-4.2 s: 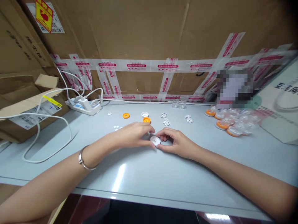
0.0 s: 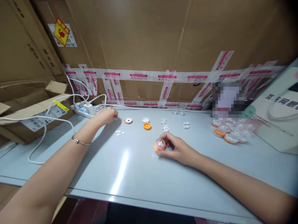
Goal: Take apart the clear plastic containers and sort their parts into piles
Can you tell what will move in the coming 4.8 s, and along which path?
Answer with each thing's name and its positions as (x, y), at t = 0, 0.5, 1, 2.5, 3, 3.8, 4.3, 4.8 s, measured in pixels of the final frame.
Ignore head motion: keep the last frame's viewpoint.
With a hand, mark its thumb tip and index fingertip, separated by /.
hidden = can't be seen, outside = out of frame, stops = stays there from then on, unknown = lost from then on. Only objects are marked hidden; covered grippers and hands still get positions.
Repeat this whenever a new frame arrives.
clear plastic cup: (161, 144) (160, 143) (159, 145) (158, 147) (157, 147) (163, 141) (189, 107) (190, 113)
white lens holder stem: (161, 144) (160, 144) (159, 146) (157, 148) stops
left hand: (115, 117)/(115, 119) (141, 122)/(136, 122) (163, 165)/(154, 147) (159, 163)/(153, 149) (159, 163)/(152, 148) (158, 163)/(155, 150) (157, 163)/(152, 149) (157, 163)/(152, 149)
right hand: (159, 154)/(161, 144) (158, 156)/(160, 146) (157, 155)/(161, 147) (159, 155)/(166, 143) (163, 140)/(165, 145) (162, 146)/(160, 140) (190, 111)/(192, 106) (189, 116)/(191, 111)

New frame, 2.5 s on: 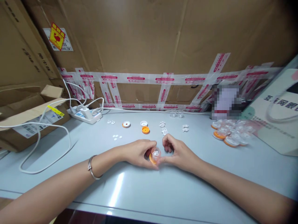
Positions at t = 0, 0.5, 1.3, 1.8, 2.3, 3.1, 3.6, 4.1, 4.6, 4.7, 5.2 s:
clear plastic cup: (156, 154) (156, 154) (161, 147) (187, 110) (188, 116) stops
white lens holder stem: (156, 154) (156, 154) (156, 154) (155, 155) (155, 155) (156, 153) (156, 152) (156, 154) (158, 148) (158, 146) (163, 138)
left hand: (158, 171)/(151, 155) (157, 171)/(151, 154) (157, 171)/(153, 156) (156, 171)/(150, 155) (155, 171)/(150, 155) (156, 171)/(152, 156) (157, 170)/(150, 153) (160, 168)/(152, 155) (160, 167)/(155, 155) (159, 167)/(155, 154) (159, 163)/(159, 147)
right hand: (157, 161)/(164, 148) (161, 145)/(164, 150) (160, 153)/(159, 146) (189, 114)/(191, 108) (188, 118)/(190, 113) (157, 151)/(151, 145) (156, 157)/(153, 155) (157, 156)/(153, 154) (160, 151)/(155, 148) (159, 151)/(155, 148) (162, 141)/(160, 138)

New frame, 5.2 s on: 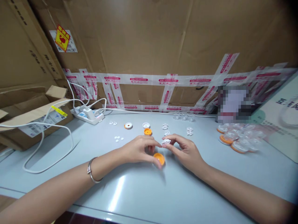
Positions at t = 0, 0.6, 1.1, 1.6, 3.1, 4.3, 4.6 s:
white lens holder stem: (166, 142) (164, 142) (163, 146) (164, 147) (161, 145) (159, 148) (158, 147)
white slotted lens basket: hidden hidden hidden hidden (163, 145) (164, 142) (169, 133)
left hand: (161, 168)/(161, 151) (158, 143)/(164, 139) (158, 148)/(165, 141) (159, 151)/(162, 147) (161, 149)/(163, 144) (161, 150)/(161, 147) (159, 148)/(160, 145)
right hand: (164, 145)/(163, 142) (165, 145)/(159, 140) (164, 146)/(157, 144) (164, 147)/(156, 142) (164, 144)/(160, 145) (167, 139)/(166, 142) (173, 130)/(171, 130)

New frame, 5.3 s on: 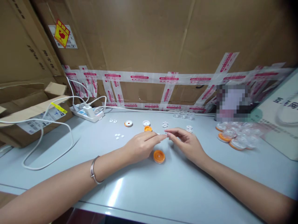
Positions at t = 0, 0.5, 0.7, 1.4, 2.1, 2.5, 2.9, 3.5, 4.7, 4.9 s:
white slotted lens basket: hidden hidden hidden hidden (164, 139) (164, 139) (163, 139) (157, 134) stops
right hand: (169, 135)/(165, 132) (164, 140)/(160, 139) (163, 139)/(159, 138) (166, 138)/(159, 134) (166, 139)/(160, 136) (167, 139)/(161, 137) (165, 139)/(160, 138) (166, 139)/(160, 138) (161, 142)/(163, 140) (161, 141)/(163, 140)

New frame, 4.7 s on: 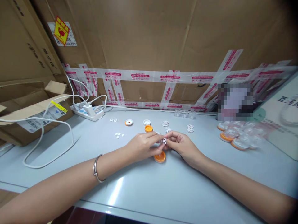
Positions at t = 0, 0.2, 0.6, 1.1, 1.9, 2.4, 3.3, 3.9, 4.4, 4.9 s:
white lens holder stem: (164, 141) (164, 142) (162, 137) (161, 138) (159, 135) (175, 122) (188, 128) (196, 131) stops
left hand: (162, 144)/(165, 140) (162, 144)/(163, 140) (162, 142)/(163, 137) (159, 140)/(162, 136) (157, 138)/(159, 133) (152, 132)/(157, 129) (156, 140)/(164, 138) (151, 132)/(158, 132) (161, 169)/(158, 151) (160, 164)/(156, 151)
right hand: (161, 141)/(164, 139) (162, 140)/(164, 139) (164, 137)/(166, 140) (164, 136)/(166, 139) (163, 137)/(160, 135) (177, 124)/(177, 125) (179, 130)/(175, 130) (165, 140)/(159, 129) (161, 164)/(162, 150) (161, 161)/(161, 153)

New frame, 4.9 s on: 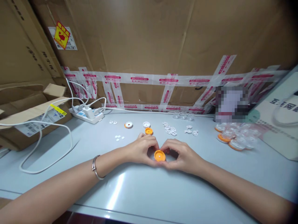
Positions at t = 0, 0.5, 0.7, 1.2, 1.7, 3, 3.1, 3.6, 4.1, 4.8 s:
orange round lid: (160, 156) (162, 139) (158, 130) (151, 129) stops
white round base cap: (160, 162) (159, 158) (158, 158) (158, 158) (160, 157) (161, 156) (160, 156) (160, 156) (161, 155) (158, 155)
left hand: (160, 166)/(157, 153) (158, 167)/(158, 155) (158, 167)/(158, 156) (158, 167)/(158, 155) (160, 160)/(156, 154) (157, 160)/(157, 157) (157, 159)/(157, 157) (157, 158)/(155, 157) (153, 152)/(150, 156) (143, 143)/(142, 145)
right hand: (162, 163)/(162, 155) (163, 141)/(162, 137) (158, 133)/(160, 130) (153, 129)/(153, 126) (164, 163)/(158, 153) (159, 161)/(164, 156) (159, 161)/(164, 156) (159, 160)/(164, 155) (159, 160)/(164, 155) (159, 162)/(164, 155)

